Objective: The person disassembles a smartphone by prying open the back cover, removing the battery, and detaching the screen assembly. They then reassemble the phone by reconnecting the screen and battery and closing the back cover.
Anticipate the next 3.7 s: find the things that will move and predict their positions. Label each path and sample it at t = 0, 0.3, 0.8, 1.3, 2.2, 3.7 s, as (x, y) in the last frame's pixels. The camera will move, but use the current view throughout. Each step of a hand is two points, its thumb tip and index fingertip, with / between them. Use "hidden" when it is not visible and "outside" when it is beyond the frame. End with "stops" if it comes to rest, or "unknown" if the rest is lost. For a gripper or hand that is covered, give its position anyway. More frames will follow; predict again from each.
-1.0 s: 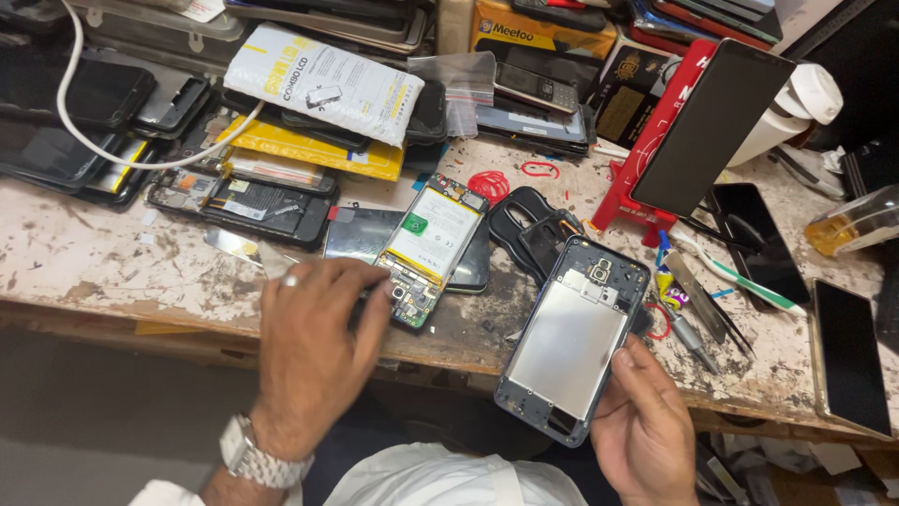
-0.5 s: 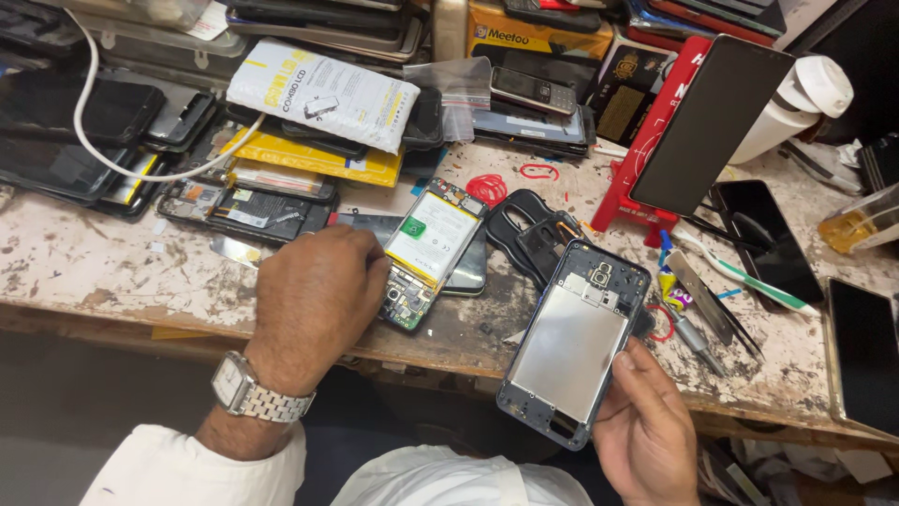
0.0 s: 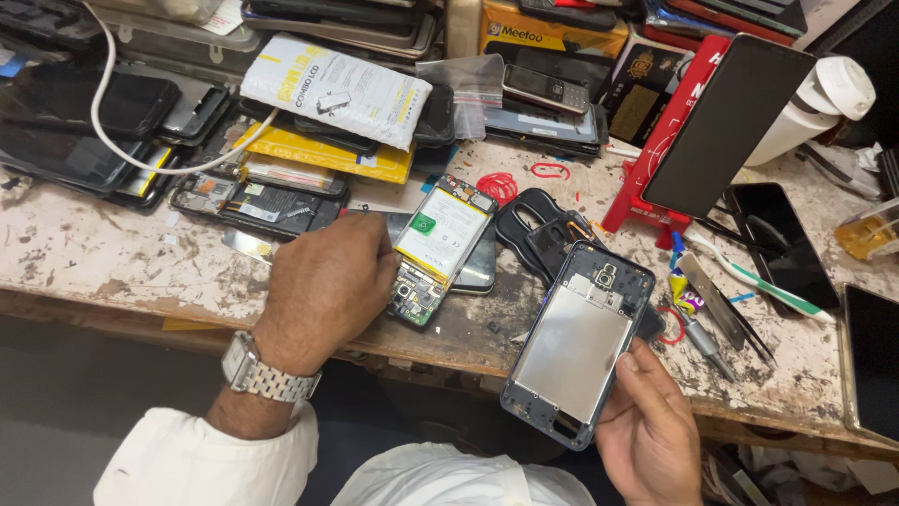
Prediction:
left hand: (391, 257)/(374, 255) (391, 262)/(383, 255) (399, 272)/(380, 263) (412, 290)/(381, 266) (419, 299)/(383, 268) (380, 260)/(372, 260)

